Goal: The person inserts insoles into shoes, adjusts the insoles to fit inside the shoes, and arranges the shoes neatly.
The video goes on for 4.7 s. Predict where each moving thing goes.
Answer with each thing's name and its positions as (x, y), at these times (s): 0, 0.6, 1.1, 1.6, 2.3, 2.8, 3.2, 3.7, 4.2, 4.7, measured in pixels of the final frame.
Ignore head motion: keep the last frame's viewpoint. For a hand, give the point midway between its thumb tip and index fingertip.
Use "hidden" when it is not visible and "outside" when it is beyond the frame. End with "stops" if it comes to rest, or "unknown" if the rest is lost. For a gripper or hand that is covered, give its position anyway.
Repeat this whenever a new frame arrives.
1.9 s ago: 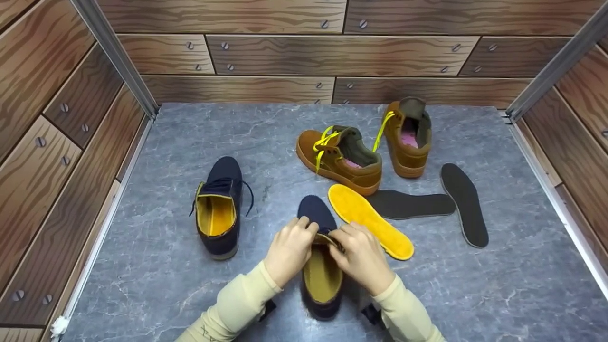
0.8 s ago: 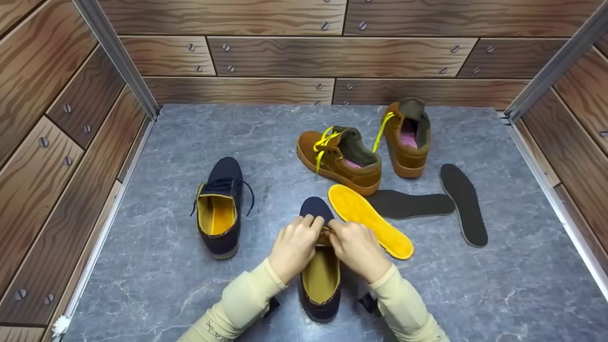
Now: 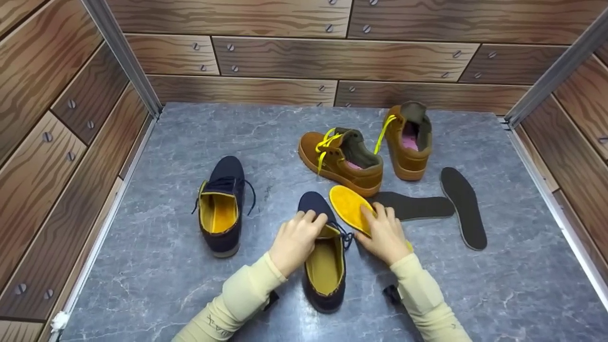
yellow insole: (366, 219) (364, 220) (371, 224) (372, 239) (340, 285) (336, 286) (333, 287) (329, 279) (328, 278) (321, 279)
right hand: (365, 222) (370, 225) (376, 229) (371, 238) (352, 311) (341, 293) (338, 293) (331, 279) (330, 270) (320, 245)

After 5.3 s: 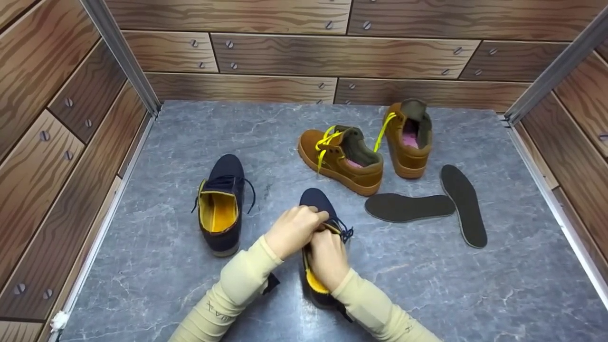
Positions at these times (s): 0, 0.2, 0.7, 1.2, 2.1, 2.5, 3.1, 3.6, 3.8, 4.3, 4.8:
navy shoe with yellow lining: (323, 244) (323, 245) (322, 245) (322, 245) (322, 245) (321, 245) (321, 248) (319, 247) (319, 247) (291, 215) (268, 196)
yellow insole: (316, 276) (316, 274) hidden hidden (321, 250) (320, 249) (322, 263) (321, 261) (320, 261) (290, 228) (265, 204)
left hand: (326, 224) (327, 226) (332, 229) (332, 228) (325, 226) (324, 226) (326, 223) (312, 234) (310, 232) (283, 201) (261, 181)
right hand: (320, 243) (320, 244) (322, 245) (320, 245) (329, 269) (329, 275) (335, 245) (346, 243) (346, 243) (319, 220) (294, 195)

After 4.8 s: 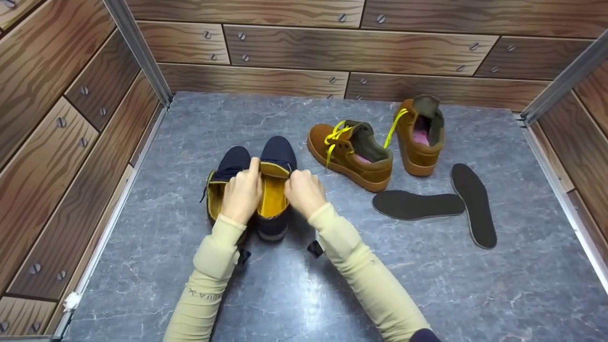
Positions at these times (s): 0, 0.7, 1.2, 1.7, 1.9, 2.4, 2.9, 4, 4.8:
navy shoe with yellow lining: (275, 188) (273, 192) (270, 193) (269, 186) (271, 179) (272, 166) stops
navy shoe with yellow lining: (225, 188) (225, 188) (228, 190) (229, 186) (232, 179) (236, 165) stops
yellow insole: (273, 197) (272, 200) (269, 201) (268, 195) (269, 187) (271, 172) stops
left hand: (269, 174) (261, 187) (262, 202) (261, 192) (262, 185) (263, 171) (273, 159) (357, 163) (343, 162)
right hand: (302, 189) (299, 190) (295, 191) (295, 185) (295, 177) (296, 163) (313, 151) (383, 157) (370, 170)

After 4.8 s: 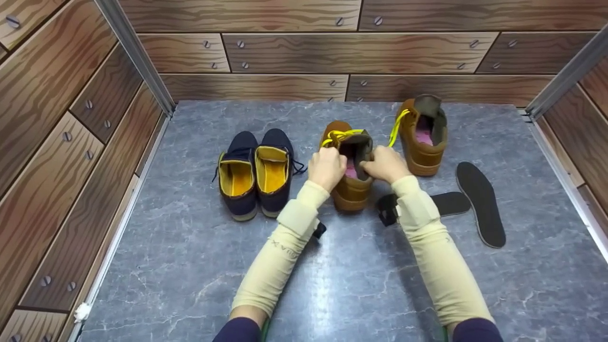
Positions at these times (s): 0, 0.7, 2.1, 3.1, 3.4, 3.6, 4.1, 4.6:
brown shoe with yellow laces: (349, 166) (336, 207) (337, 249) stops
black insole: (440, 204) (440, 204) (440, 204) (421, 204) (421, 206) (421, 211) (412, 215) (409, 215)
left hand: (346, 165) (329, 207) (332, 240) (345, 226) (344, 226) (344, 224) (342, 209) (339, 208)
right hand: (373, 172) (363, 216) (364, 258) (419, 213) (419, 211) (415, 212) (408, 206) (407, 214)

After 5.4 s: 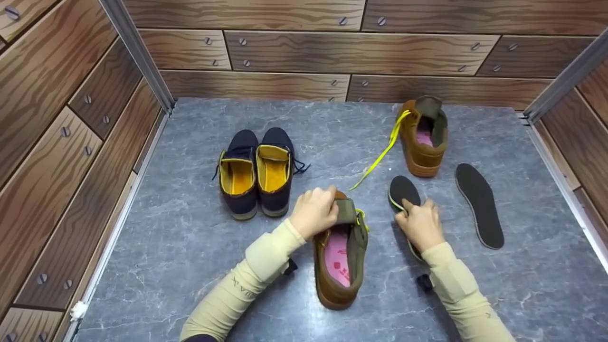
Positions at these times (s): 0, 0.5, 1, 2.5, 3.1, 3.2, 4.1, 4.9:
black insole: (411, 217) (418, 207) (375, 263) (349, 261) (345, 274) (345, 273) hidden hidden
right hand: (408, 210) (413, 202) (371, 255) (349, 255) (345, 243) (344, 240) (338, 248) (338, 246)

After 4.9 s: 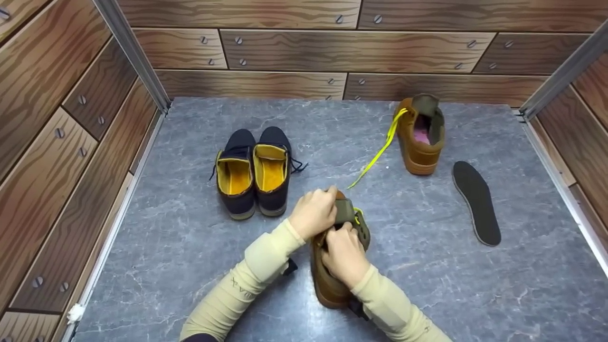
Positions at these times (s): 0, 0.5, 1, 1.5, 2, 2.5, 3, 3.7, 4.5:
brown shoe with yellow laces: (336, 250) (336, 250) (337, 250) (337, 250) (337, 248) (337, 248) (330, 203) (317, 167) (315, 167)
black insole: hidden hidden (336, 239) (335, 239) (337, 249) (340, 259) (330, 208) (318, 168) (317, 168)
left hand: (342, 203) (342, 203) (342, 204) (342, 204) (339, 217) (328, 251) (320, 206) (310, 171) (311, 164)
right hand: (336, 244) (337, 249) (344, 266) (344, 268) (344, 256) (369, 249) (362, 207) (343, 164) (341, 166)

